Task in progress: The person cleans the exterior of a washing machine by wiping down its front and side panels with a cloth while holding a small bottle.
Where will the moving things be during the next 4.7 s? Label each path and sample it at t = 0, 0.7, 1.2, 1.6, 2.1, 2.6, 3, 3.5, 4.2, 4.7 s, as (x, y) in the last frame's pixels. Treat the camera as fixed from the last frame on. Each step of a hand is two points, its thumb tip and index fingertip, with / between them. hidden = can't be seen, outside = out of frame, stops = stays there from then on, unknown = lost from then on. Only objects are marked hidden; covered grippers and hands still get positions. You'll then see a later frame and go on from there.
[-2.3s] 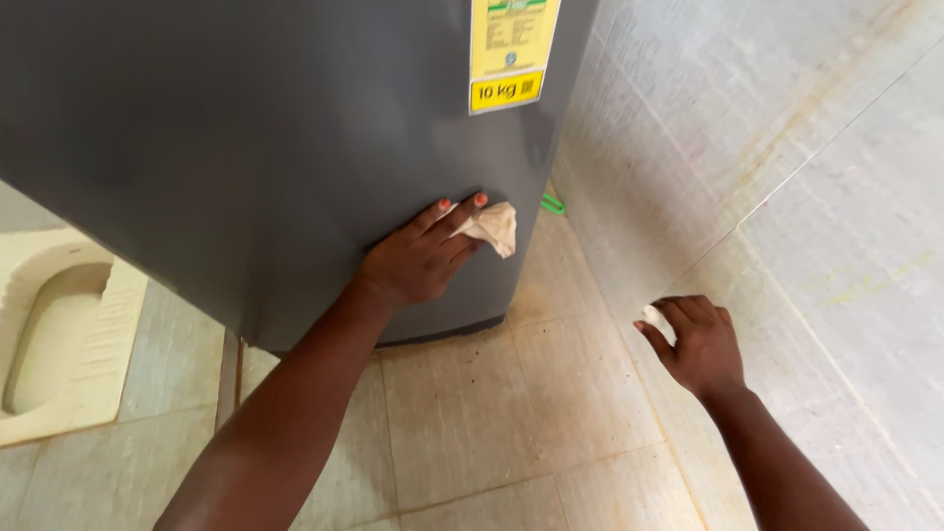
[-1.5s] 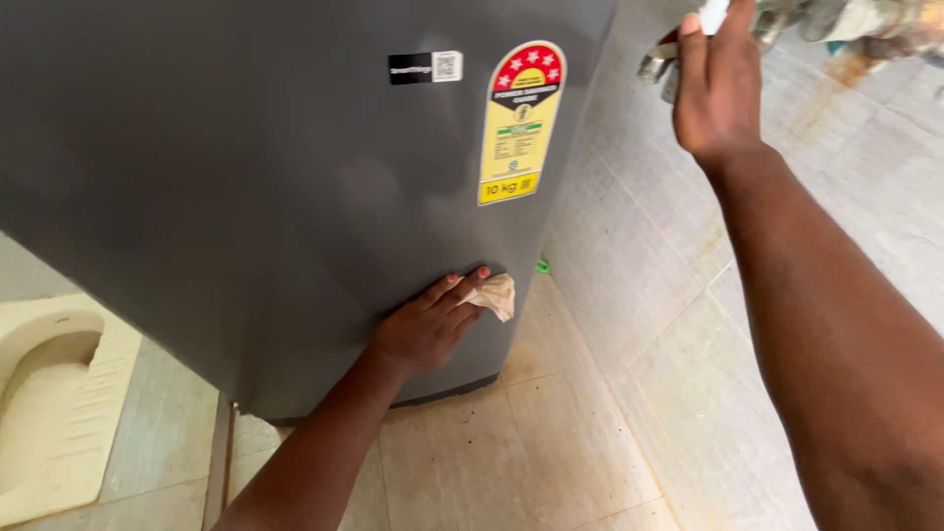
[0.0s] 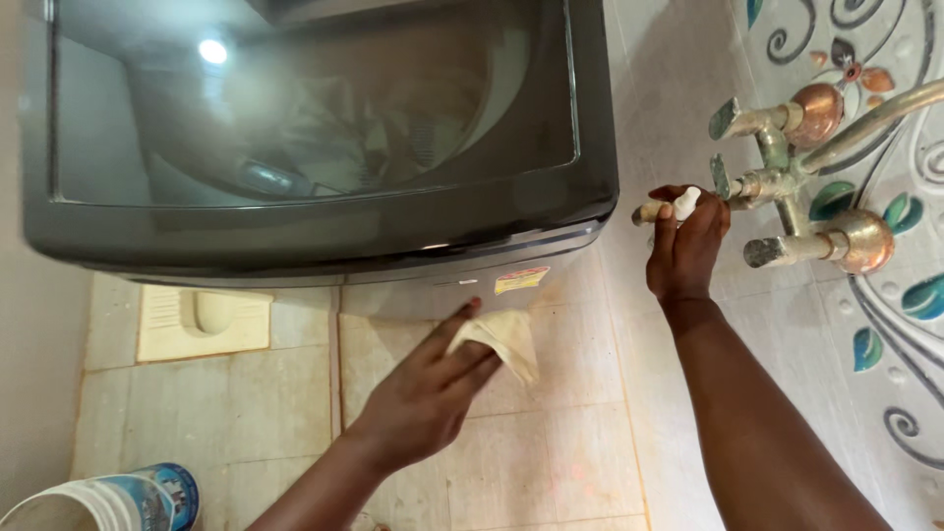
beige cleaning cloth: (501, 341) (446, 420) (471, 397) (467, 314) (513, 297) (463, 312) (456, 311) (524, 307) (541, 303) (563, 290)
small white spray bottle: (683, 205) (712, 193) (623, 321) (584, 377) (570, 375) (580, 374) (580, 373) (586, 367) (593, 368) (606, 387)
left hand: (457, 383)/(492, 353) (424, 398)/(445, 387) (445, 391)/(461, 384) (461, 323)/(464, 315) (540, 299)/(513, 293) (446, 307)/(446, 307) (464, 313)/(460, 316) (519, 304)/(517, 303) (542, 304)/(538, 297) (559, 296)/(551, 288)
right hand: (669, 204)/(669, 194) (696, 208)/(704, 183) (612, 384)/(612, 376) (579, 372)/(579, 370) (565, 367)/(565, 371) (576, 365)/(576, 370) (575, 364)/(576, 368) (582, 357)/(583, 363) (589, 358)/(589, 362) (602, 377)/(603, 382)

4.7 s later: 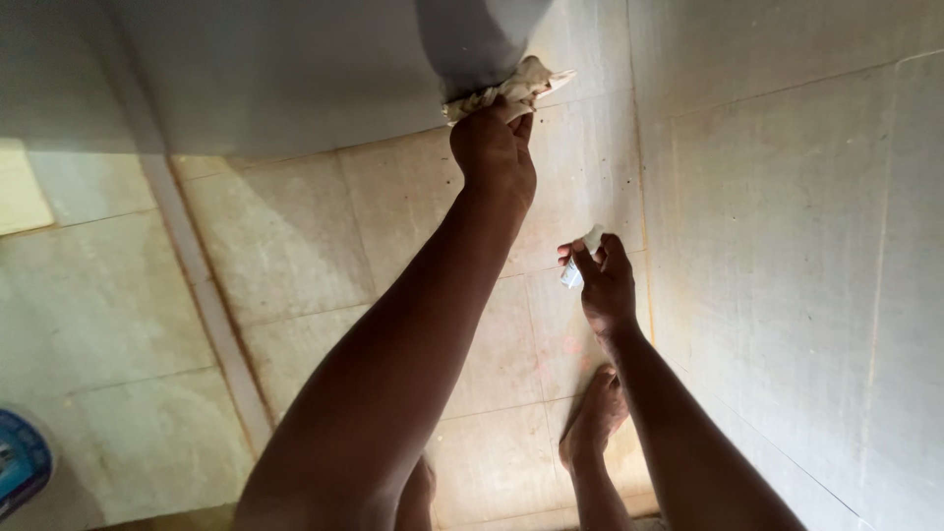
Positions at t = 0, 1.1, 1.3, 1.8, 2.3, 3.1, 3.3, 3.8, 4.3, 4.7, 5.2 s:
beige cleaning cloth: (513, 90) (425, 247) (424, 252) (514, 204) (514, 224) (517, 228) (521, 228) (523, 228) (519, 233) (505, 245) (455, 269)
small white spray bottle: (581, 257) (433, 293) (421, 299) (382, 318) (377, 328) (410, 194) (400, 195) (458, 188) (384, 195) (327, 201) (335, 212)
left hand: (505, 101)/(493, 87) (437, 288)/(442, 264) (432, 300)/(428, 261) (379, 307)/(406, 287) (342, 279)/(387, 320) (419, 177)/(412, 192) (407, 179)/(408, 196) (472, 173)/(456, 193) (439, 175)/(420, 186) (335, 185)/(327, 197) (346, 195)/(340, 202)
right hand: (577, 242)/(577, 248) (455, 287)/(453, 280) (512, 248)/(496, 247) (561, 207)/(539, 182) (557, 221)/(535, 198) (553, 223)/(540, 200) (557, 222)/(544, 201) (551, 223)/(537, 204) (550, 226)/(541, 207) (533, 235)/(524, 213) (473, 254)/(473, 231)

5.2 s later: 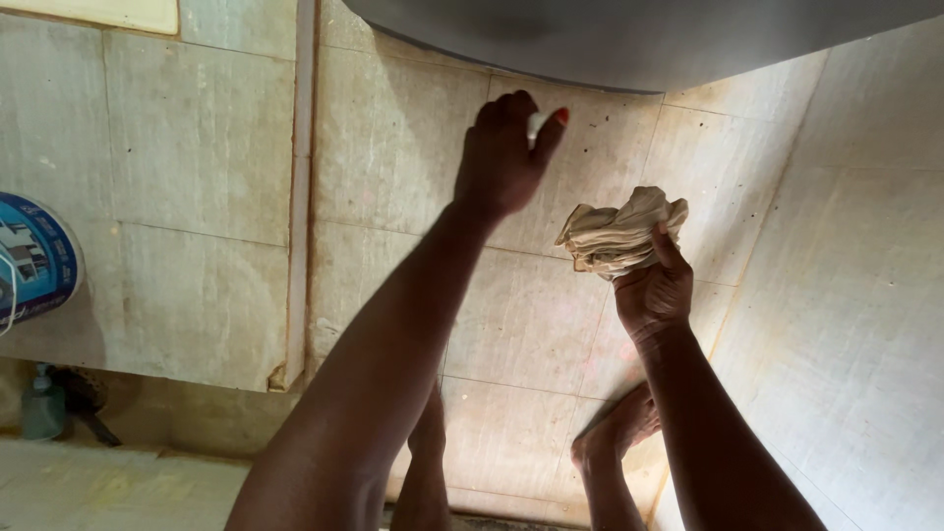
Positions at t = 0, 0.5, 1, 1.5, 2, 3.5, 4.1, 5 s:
beige cleaning cloth: (621, 235) (622, 243) (596, 222) (537, 118) (499, 143) outside (463, 32) outside
small white spray bottle: (533, 128) (527, 110) (480, 152) (444, 160) (475, 164) (643, 158) (668, 168) (685, 207)
left hand: (563, 115)/(536, 118) (547, 98)/(537, 104) (495, 148)/(500, 159) (446, 146)/(459, 159) (494, 171)/(468, 157) outside (408, 14)/outside outside
right hand: (661, 229)/(652, 203) (661, 236)/(649, 214) (637, 208)/(617, 187) (537, 126)/(544, 108) (505, 155)/(491, 135) (631, 152)/(633, 141) (659, 159)/(659, 147) (675, 201)/(674, 189)

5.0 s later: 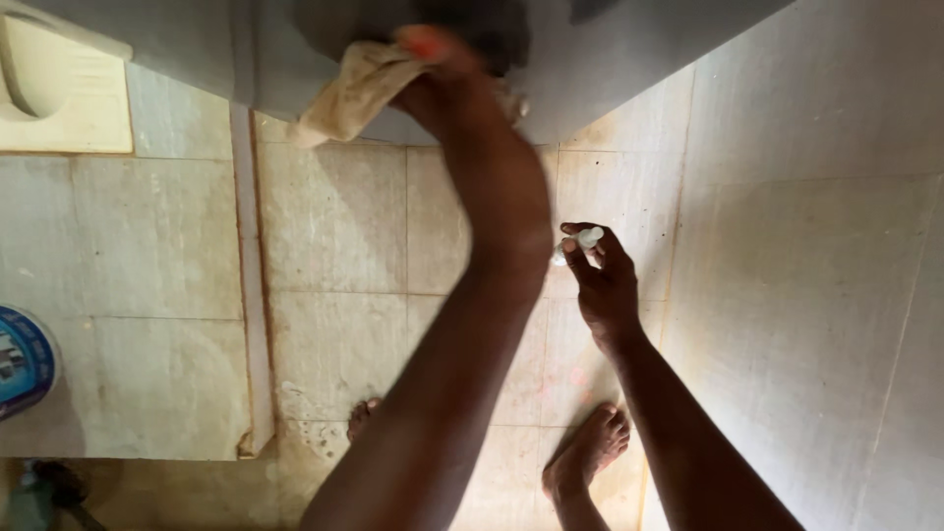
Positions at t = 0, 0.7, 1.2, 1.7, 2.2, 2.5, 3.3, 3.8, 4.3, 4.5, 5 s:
beige cleaning cloth: (372, 86) (439, 157) (574, 135) (752, 152) hidden outside hidden hidden hidden hidden hidden
small white spray bottle: (577, 245) (640, 282) (654, 295) (657, 376) (685, 428) (677, 407) (706, 425) hidden hidden hidden hidden
left hand: (420, 66)/(386, 40) (539, 157)/(471, 147) (593, 128)/(585, 107) (756, 160)/(766, 77) unknown
right hand: (566, 242)/(566, 231) (634, 276)/(629, 268) (649, 290)/(643, 279) (654, 371)/(639, 354) (694, 423)/(666, 392) (686, 402)/(657, 367) (700, 424)/(673, 386) unknown

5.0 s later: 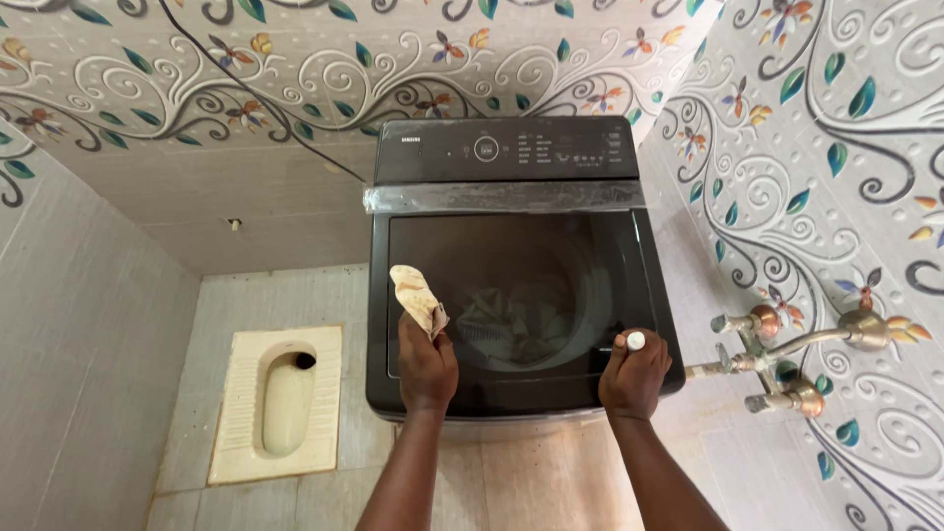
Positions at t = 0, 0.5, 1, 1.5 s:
small white spray bottle: (634, 341) (632, 340) (628, 347) (620, 358)
right hand: (619, 334)/(627, 335) (616, 333)/(626, 334) (614, 340)/(625, 340) (608, 353)/(622, 347)

